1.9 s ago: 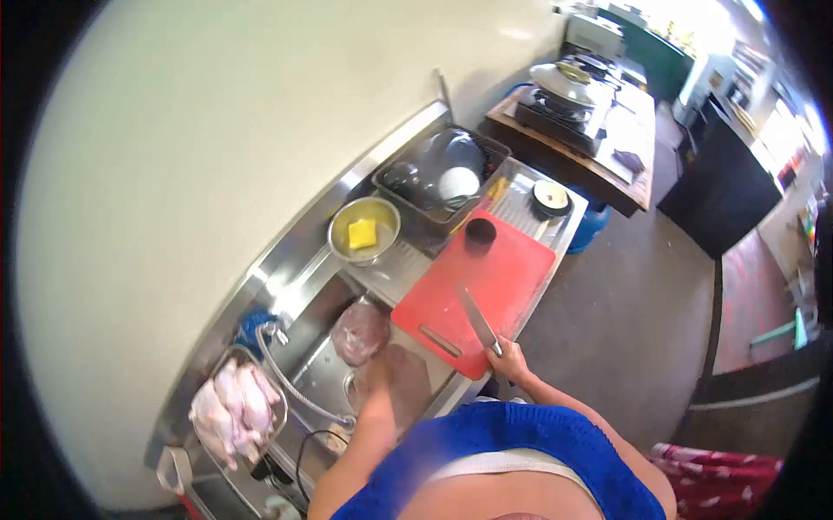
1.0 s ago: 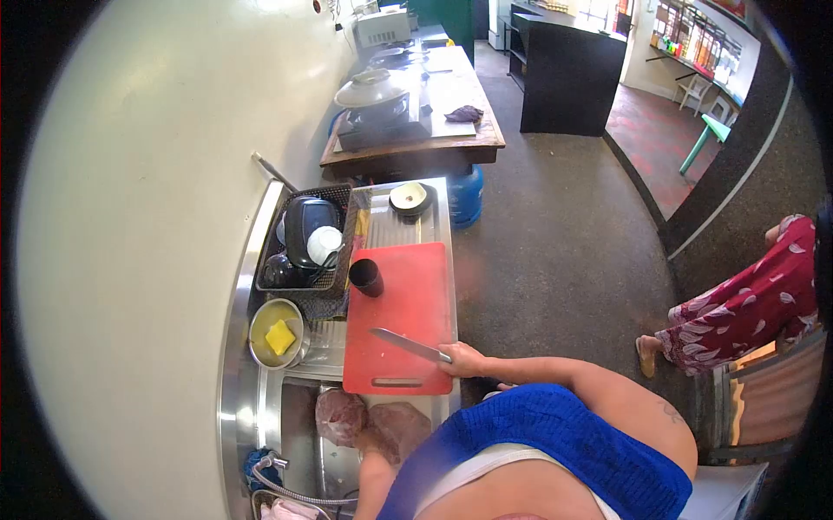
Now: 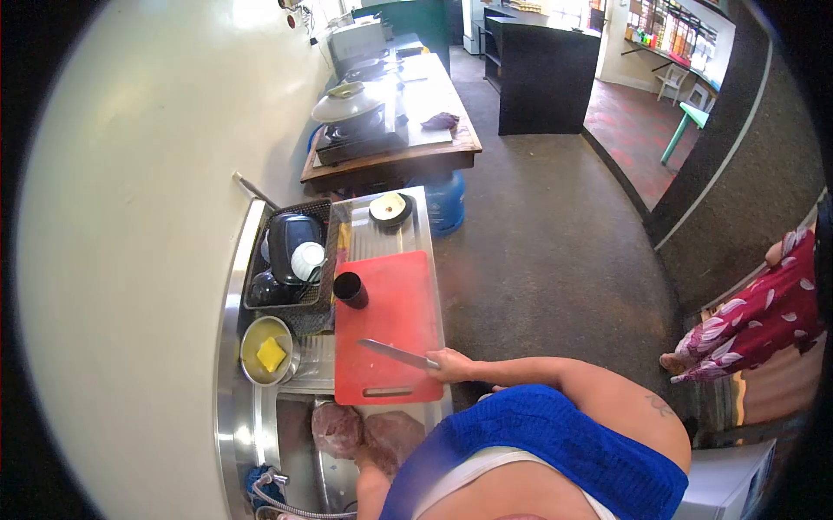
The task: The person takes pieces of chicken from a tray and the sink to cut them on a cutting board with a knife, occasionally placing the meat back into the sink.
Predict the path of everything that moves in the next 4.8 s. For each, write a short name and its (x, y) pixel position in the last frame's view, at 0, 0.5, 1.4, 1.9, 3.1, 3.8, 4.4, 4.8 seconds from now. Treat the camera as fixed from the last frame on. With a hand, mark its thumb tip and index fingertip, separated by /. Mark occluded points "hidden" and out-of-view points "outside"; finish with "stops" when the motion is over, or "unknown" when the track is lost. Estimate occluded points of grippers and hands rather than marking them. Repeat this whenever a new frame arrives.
kitchen knife: (402, 356) (404, 357) (400, 356) (400, 355) (403, 357) (417, 318) (425, 330) (429, 340)
raw chicken leg quarter: hidden hidden hidden hidden (323, 446) (370, 347) stops
right hand: (428, 366)/(431, 361) (429, 368)/(433, 362) (431, 371)/(429, 362) (430, 370)/(429, 362) (422, 370)/(422, 361) (432, 331)/(436, 331) (446, 344)/(449, 343) (451, 352)/(455, 350)

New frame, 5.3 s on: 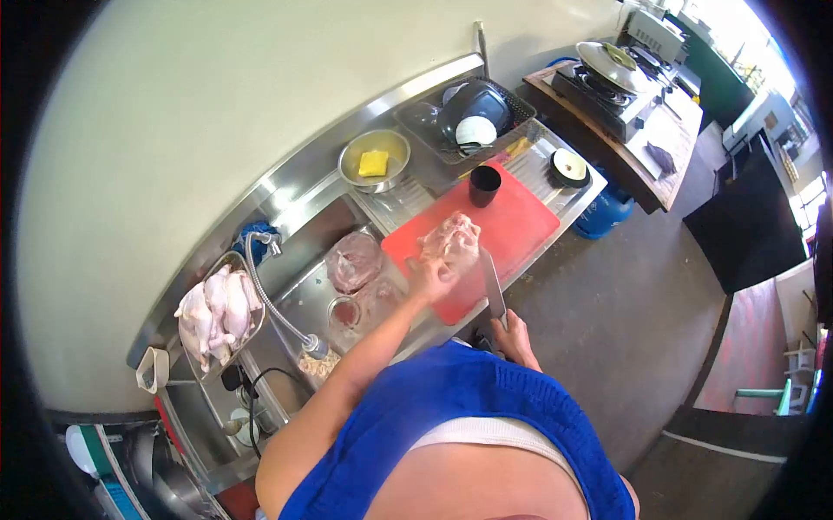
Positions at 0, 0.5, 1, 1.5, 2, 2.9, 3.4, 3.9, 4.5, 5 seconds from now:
kitchen knife: (495, 291) (508, 300) (492, 298) (474, 310) (482, 304) (494, 291) (484, 288) (477, 275) (469, 270) (468, 290)
raw chicken leg quarter: (452, 243) (464, 250) (461, 250) (461, 248) (462, 246) (477, 257) (475, 257) stops
left hand: (457, 274)/(446, 268) (451, 266)/(455, 247) (468, 275)/(459, 240) (436, 248)/(442, 242) (445, 257)/(452, 243) (474, 253)/(472, 251) (474, 263)/(469, 260) (462, 261)/(460, 261) (459, 265)/(456, 267) (447, 258)/(448, 261)
right hand: (494, 316)/(500, 316) (503, 325)/(513, 327) (491, 326)/(499, 322) (488, 334)/(495, 335) (493, 331)/(502, 333) (500, 314)/(497, 318) (491, 314)/(491, 322) (486, 294)/(486, 297) (480, 295)/(483, 297) (476, 316)/(477, 320)

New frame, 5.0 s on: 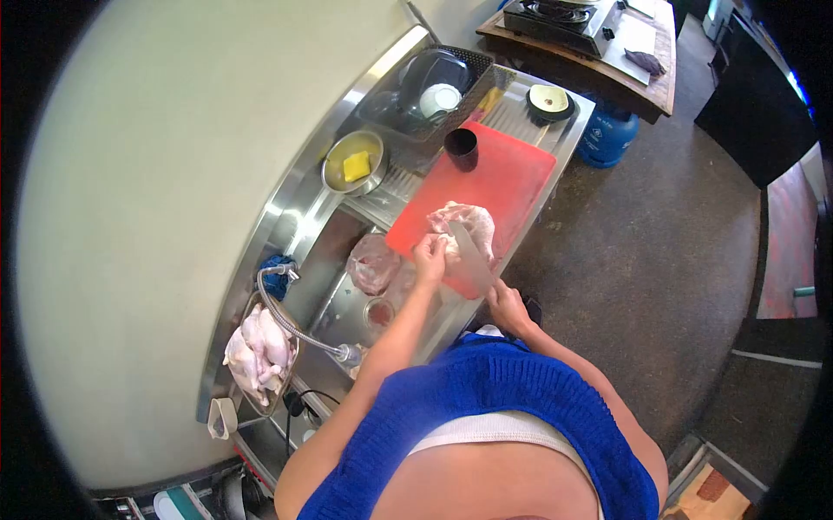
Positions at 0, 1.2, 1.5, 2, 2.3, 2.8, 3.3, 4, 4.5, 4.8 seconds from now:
kitchen knife: (475, 260) (481, 261) (474, 258) (456, 247) (462, 251) (449, 257) (453, 267) (503, 206) (506, 214) (475, 214)
raw chicken leg quarter: (466, 229) (464, 227) (464, 228) (462, 227) (460, 228) (459, 231) (456, 231) (455, 232) (427, 223) (318, 242)
small scrap of chicken fat: hidden hidden hidden (438, 259) (437, 261) (435, 266) (394, 318) hidden hidden hidden
left hand: (445, 235)/(447, 237) (453, 246)/(447, 246) (447, 248)/(447, 249) (445, 250)/(445, 251) (448, 254)/(446, 255) (439, 257)/(437, 259) (385, 313)/(389, 312) (469, 253)/(453, 227) (428, 211)/(432, 201) (288, 274)/(291, 241)
right hand: (490, 285)/(494, 287) (498, 285)/(508, 288) (499, 283)/(507, 283) (481, 264)/(484, 257) (489, 265)/(491, 257) (475, 272)/(479, 269) (482, 285)/(491, 283) (518, 229)/(523, 237) (520, 240)/(527, 253) (497, 241)/(502, 249)

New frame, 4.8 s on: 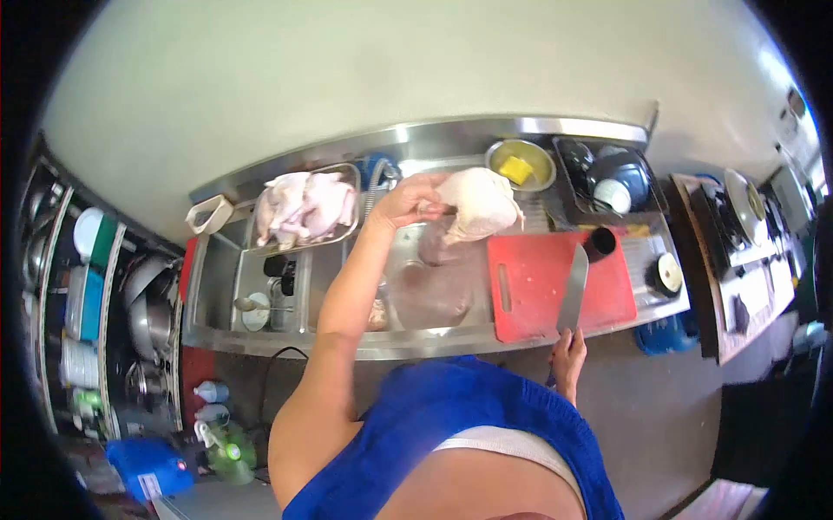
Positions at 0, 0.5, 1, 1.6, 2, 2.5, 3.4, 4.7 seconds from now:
kitchen knife: (573, 296) (532, 283) (519, 282) (526, 297) (518, 290) (537, 314) (543, 334) (525, 321)
raw chicken leg quarter: (478, 201) (271, 163) (287, 165) (332, 177) stops
left hand: (437, 196)/(460, 178) (238, 176)/(243, 160) (262, 164)/(262, 163) (304, 173)/(306, 173) (333, 165)/(335, 156) (445, 282)/(448, 275) (426, 292)/(424, 292) (424, 288)/(426, 286)
right hand: (566, 327)/(562, 335) (530, 315)/(529, 324) (517, 314)/(517, 325) (518, 328)/(516, 335) (514, 321)/(514, 329) (527, 345)/(526, 352) (531, 361)/(529, 372) (519, 350)/(520, 361)

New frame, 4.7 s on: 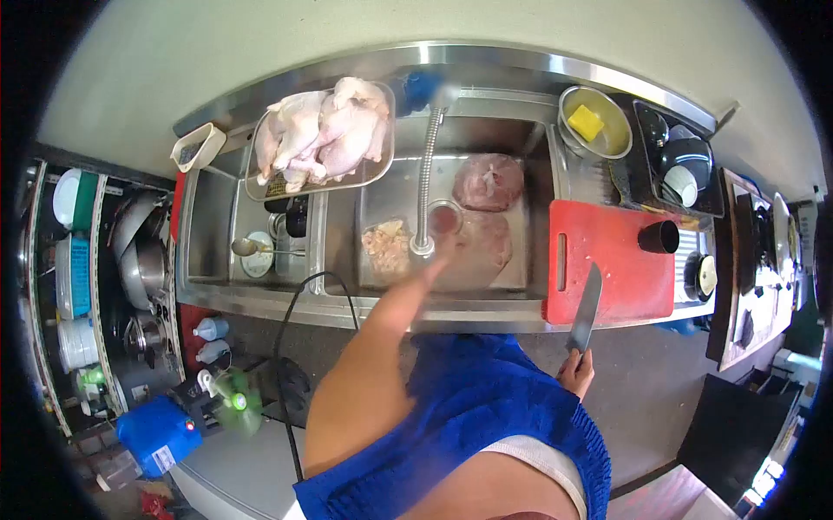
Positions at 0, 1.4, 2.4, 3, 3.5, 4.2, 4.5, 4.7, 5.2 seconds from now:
kitchen knife: (584, 313) (616, 327) (633, 334) (626, 346) (594, 339) (601, 344) stops
raw chicken leg quarter: (480, 248) (472, 224) (618, 265) (610, 274) (594, 267) (610, 278) stops
left hand: (463, 241)/(464, 238) (483, 205)/(479, 196) (605, 279)/(599, 273) (619, 258)/(612, 222) (595, 251)/(590, 225) (596, 277)/(603, 255) (577, 284)/(589, 272) (604, 268)/(605, 251) (606, 246)/(603, 238)
right hand: (574, 346)/(572, 357) (604, 357)/(599, 366) (617, 363)/(612, 369) (611, 373)/(608, 377) (594, 369)/(595, 369) (596, 376)/(600, 372) stops

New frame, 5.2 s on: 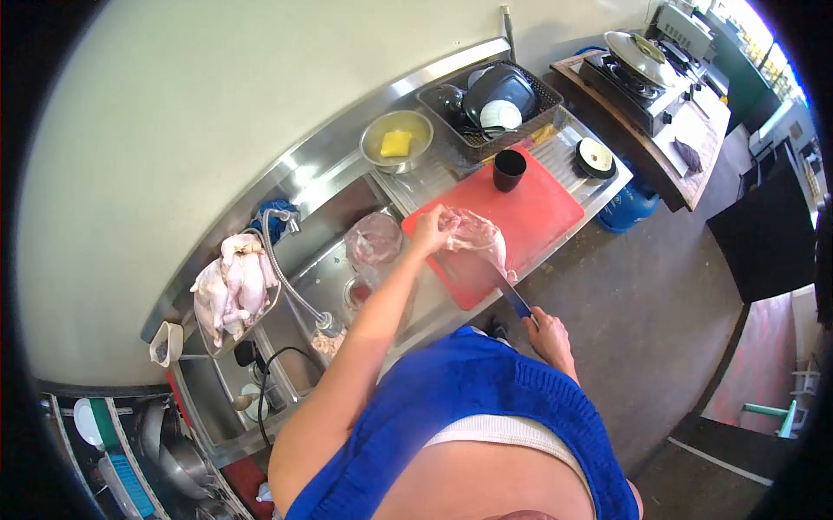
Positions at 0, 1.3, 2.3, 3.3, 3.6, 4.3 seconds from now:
kitchen knife: (509, 292) (489, 239) (461, 232) (456, 249) (467, 240) (497, 224)
left hand: (453, 220)/(446, 216) (455, 220)/(449, 222) (441, 231)/(440, 231) (423, 250)/(424, 252) (432, 258)/(430, 257) (452, 220)/(445, 224)
right hand: (526, 318)/(533, 309) (512, 254)/(505, 230) (486, 238)/(473, 224) (479, 250)/(466, 238) (500, 249)/(484, 232) (520, 246)/(512, 220)

